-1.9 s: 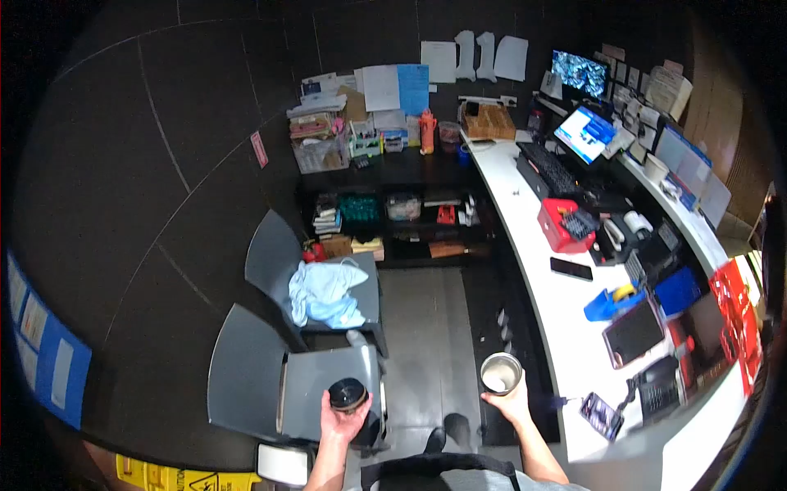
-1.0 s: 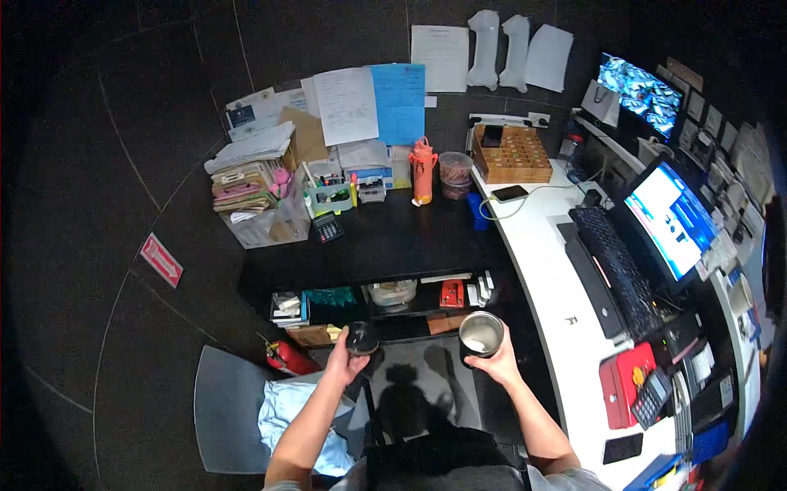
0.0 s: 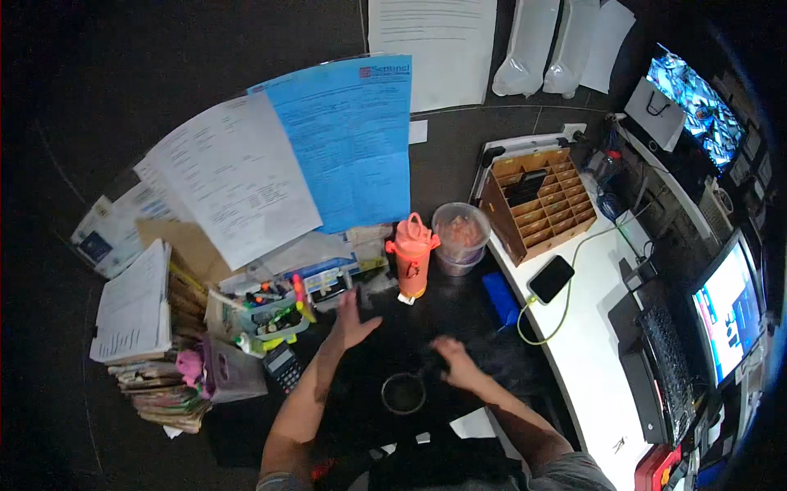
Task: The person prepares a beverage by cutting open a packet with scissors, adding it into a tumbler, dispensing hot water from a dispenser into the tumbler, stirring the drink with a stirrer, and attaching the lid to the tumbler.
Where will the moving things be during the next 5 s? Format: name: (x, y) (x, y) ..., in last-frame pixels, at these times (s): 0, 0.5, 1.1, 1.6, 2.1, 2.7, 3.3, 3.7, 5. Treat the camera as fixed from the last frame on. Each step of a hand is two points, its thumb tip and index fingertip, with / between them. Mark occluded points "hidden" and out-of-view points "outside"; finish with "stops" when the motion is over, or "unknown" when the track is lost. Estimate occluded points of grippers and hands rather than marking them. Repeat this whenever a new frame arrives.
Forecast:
orange water bottle: (412, 257) (406, 256) (372, 263) stops
clear round plastic container: (460, 232) (459, 229) (409, 314) (410, 310) (413, 322) stops
purple tub with colorful lid: (457, 261) (457, 261) (457, 261) (449, 263) (438, 257) (438, 252) (439, 248) (439, 250) (446, 258)
left hand: (379, 322)/(355, 287) (425, 277)/(393, 250) (396, 280)/(378, 264) (440, 318)/(437, 285) (447, 276)/(452, 255) (435, 255)/(444, 253) (439, 255)/(445, 252) (448, 269)/(456, 246) (388, 405)/(371, 370)
right hand: (443, 374)/(432, 345) (460, 253)/(460, 237) (451, 318)/(439, 296) (456, 284)/(464, 256) (443, 280)/(469, 255) (466, 269)/(476, 244) (428, 256)/(433, 249) (484, 286)/(484, 280) (404, 408)/(414, 371)

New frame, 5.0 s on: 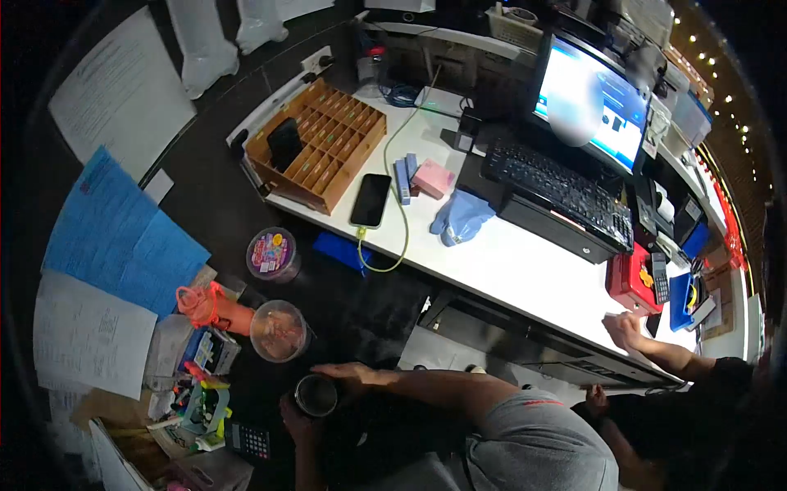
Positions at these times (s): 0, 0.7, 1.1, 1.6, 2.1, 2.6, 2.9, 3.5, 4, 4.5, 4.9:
steel tumbler with dark exterior: (317, 395) (429, 401) (539, 426) (558, 419) hidden hidden hidden (598, 451) (651, 450) (678, 452) (698, 460)
black round tumbler lid: hidden (364, 359) (455, 385) (504, 390) (515, 350) (517, 347) (541, 355) (610, 413) (654, 423) (697, 416) (704, 431)
left hand: (326, 409)/(290, 392) (378, 378)/(366, 344) (455, 382)/(469, 367) (512, 392)/(511, 372) (508, 320)/(524, 341) (512, 321)/(527, 340) (542, 335)/(544, 341) (622, 406)/(621, 409) (662, 422)/(662, 419) (705, 412)/(703, 412) (713, 423)/(708, 428)
right hand: (337, 403)/(314, 369) (425, 431)/(434, 382) (513, 446)/(545, 404) (534, 442)/(558, 401) unknown

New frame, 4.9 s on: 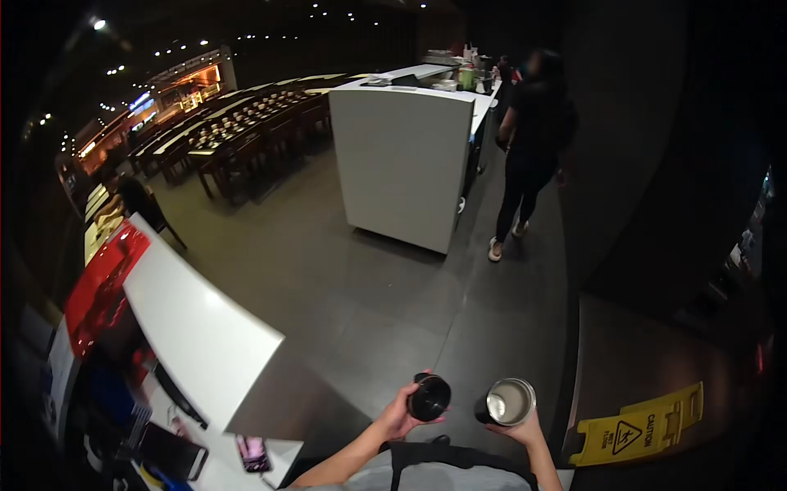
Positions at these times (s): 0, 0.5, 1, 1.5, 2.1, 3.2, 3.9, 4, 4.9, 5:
steel tumbler with dark exterior: (507, 404) (515, 248) (544, 194) (527, 141) (529, 124) (468, 96) stops
black round tumbler lid: (429, 398) (434, 246) (503, 184) (499, 151) (500, 111) (462, 104) stops
small metal spoon: hidden hidden hidden hidden hidden hidden hidden hidden (477, 98) (491, 105)
left hand: (415, 383)/(433, 374) (422, 235)/(439, 239) (496, 174)/(506, 181) (492, 145)/(498, 148) (496, 106)/(496, 109) (430, 92)/(428, 92) (421, 97)/(418, 99) (421, 96)/(419, 97) (447, 86)/(445, 88) (455, 87)/(456, 89)
right hand: (485, 430)/(506, 388) (509, 264)/(512, 245) (539, 203)/(544, 196) (525, 146)/(524, 143) (527, 128)/(527, 125) (470, 100)/(467, 96) (484, 105)/(481, 104) stops

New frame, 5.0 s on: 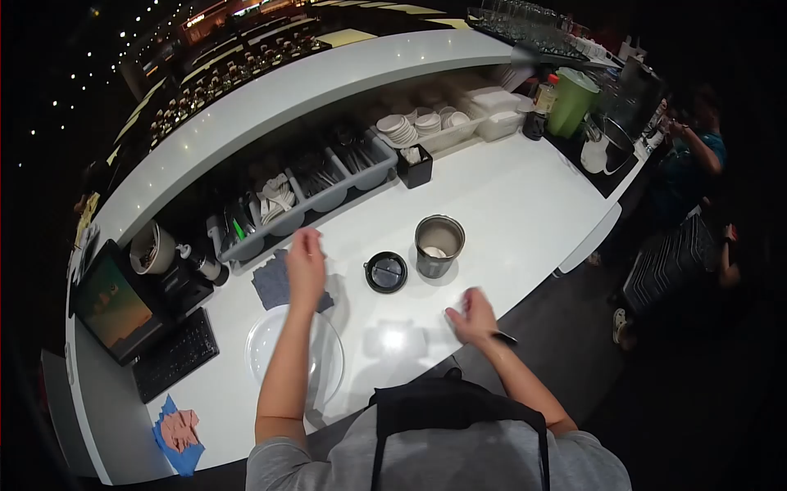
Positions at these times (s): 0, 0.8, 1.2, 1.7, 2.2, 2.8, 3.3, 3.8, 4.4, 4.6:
red drink sachet: hidden hidden (513, 367) (464, 403) (390, 406) (406, 406) hidden hidden hidden hidden
small metal spoon: (504, 338) (437, 367) (425, 371) (425, 371) (426, 370) (466, 381) (525, 394) (555, 328) (502, 242) (486, 249)
left hand: (314, 235)/(320, 240) (428, 321)/(423, 295) (511, 377)/(519, 344) (467, 402)/(460, 406) (393, 401)/(387, 409) (408, 404)/(403, 410) (531, 396)/(532, 397) (506, 355)/(494, 372) (395, 262)/(394, 275) (412, 272)/(382, 253)
right hand: (449, 312)/(464, 299) (439, 313)/(441, 304) (531, 350)/(520, 349) (481, 421)/(480, 420) (430, 378)/(429, 380) (447, 403)/(445, 405) (533, 397)/(529, 401) (558, 332)/(552, 345) (497, 237)/(495, 246) (472, 253)/(479, 234)

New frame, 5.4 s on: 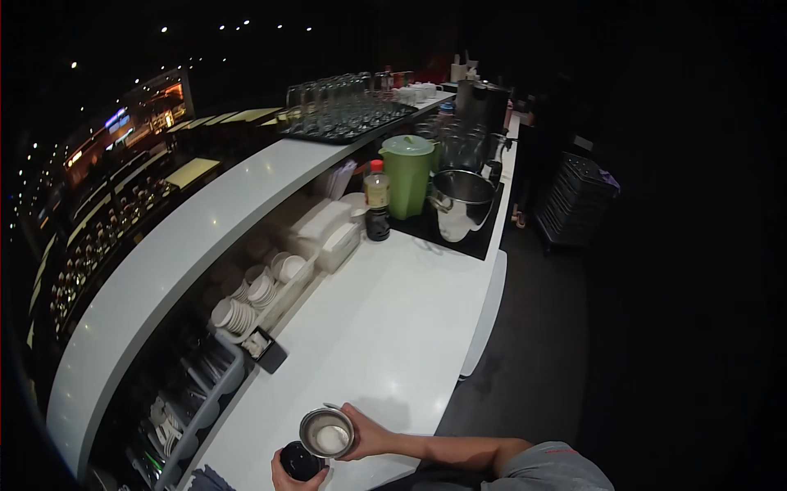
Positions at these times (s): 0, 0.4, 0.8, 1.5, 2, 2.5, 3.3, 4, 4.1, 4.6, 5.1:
steel tumbler with dark exterior: (327, 433) (475, 326) (496, 276) (459, 257) stops
black round tumbler lid: (300, 460) (412, 364) (422, 291) (438, 270) (438, 270) hidden hidden hidden hidden hidden hidden
red drink sachet: hidden hidden hidden hidden hidden (590, 188) (571, 169) (568, 167) (568, 166) (575, 159) (564, 148)
small metal spoon: (333, 408) hidden hidden hidden (556, 209) (592, 206) hidden hidden hidden hidden (561, 172)
clear drinking glass: hidden hidden hidden hidden hidden hidden hidden (578, 173) (577, 173) (568, 163) (556, 150)
left hand: (325, 468)/(294, 450) (435, 375)/(401, 355) (438, 301)/(404, 285) (537, 206)/(542, 217) (570, 190)/(565, 200) (565, 171)/(563, 180) (574, 168)/(571, 171) (568, 166)/(570, 170) (568, 165)/(570, 169) (579, 158)/(576, 159) (566, 148)/(563, 147)
right hand: (338, 456)/(327, 412) (473, 351)/(472, 314) (501, 298)/(495, 268) (487, 262)/(472, 251) (571, 200)/(569, 200) (587, 186)/(589, 191) (574, 171)/(572, 173) (577, 174)/(579, 172) (578, 175)/(579, 173) (586, 162)/(587, 162) (562, 151)/(556, 153)

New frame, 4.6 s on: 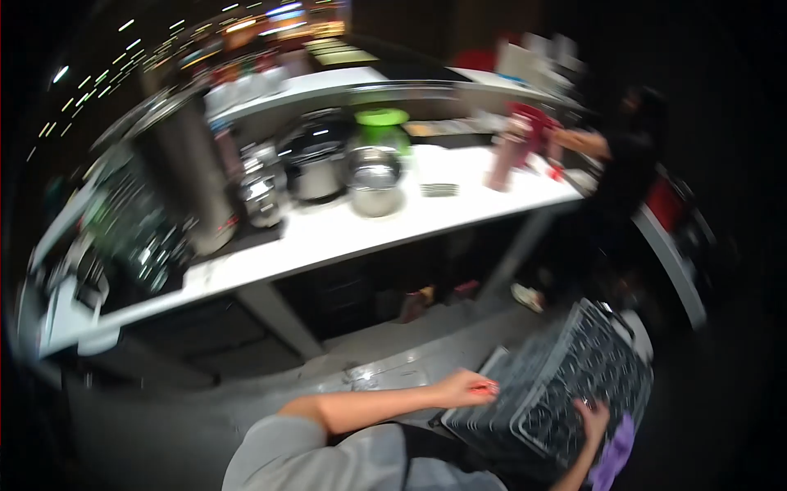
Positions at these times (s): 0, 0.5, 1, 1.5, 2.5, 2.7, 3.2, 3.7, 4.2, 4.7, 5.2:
red drink sachet: (484, 390) (362, 342) (201, 284) (164, 268) (160, 216) (159, 218) (167, 308) (225, 420) (232, 393) (232, 410) hidden
small metal spoon: hidden (404, 380) (219, 273) (197, 257) hidden hidden hidden hidden hidden hidden hidden
clear drinking glass: (493, 367) (398, 318) (214, 270) (202, 265) stops
left hand: (491, 402)/(491, 392) (371, 350)/(369, 337) (201, 287)/(201, 282) (172, 266)/(165, 253) (166, 218)/(160, 219) (161, 217)/(158, 218) (164, 307)/(176, 314) (227, 414)/(229, 423) (233, 391)/(236, 397) (234, 407)/(237, 413) (222, 387)/(231, 394)
right hand: (577, 403)/(585, 400) (404, 342)/(403, 327) (227, 278)/(225, 270) (203, 254)/(201, 255) (167, 215)/(165, 210) (169, 213)/(168, 210) (170, 212)/(168, 210) (173, 212)/(169, 210) (171, 213)/(169, 210) (172, 213)/(168, 210) (168, 221)/(164, 218)

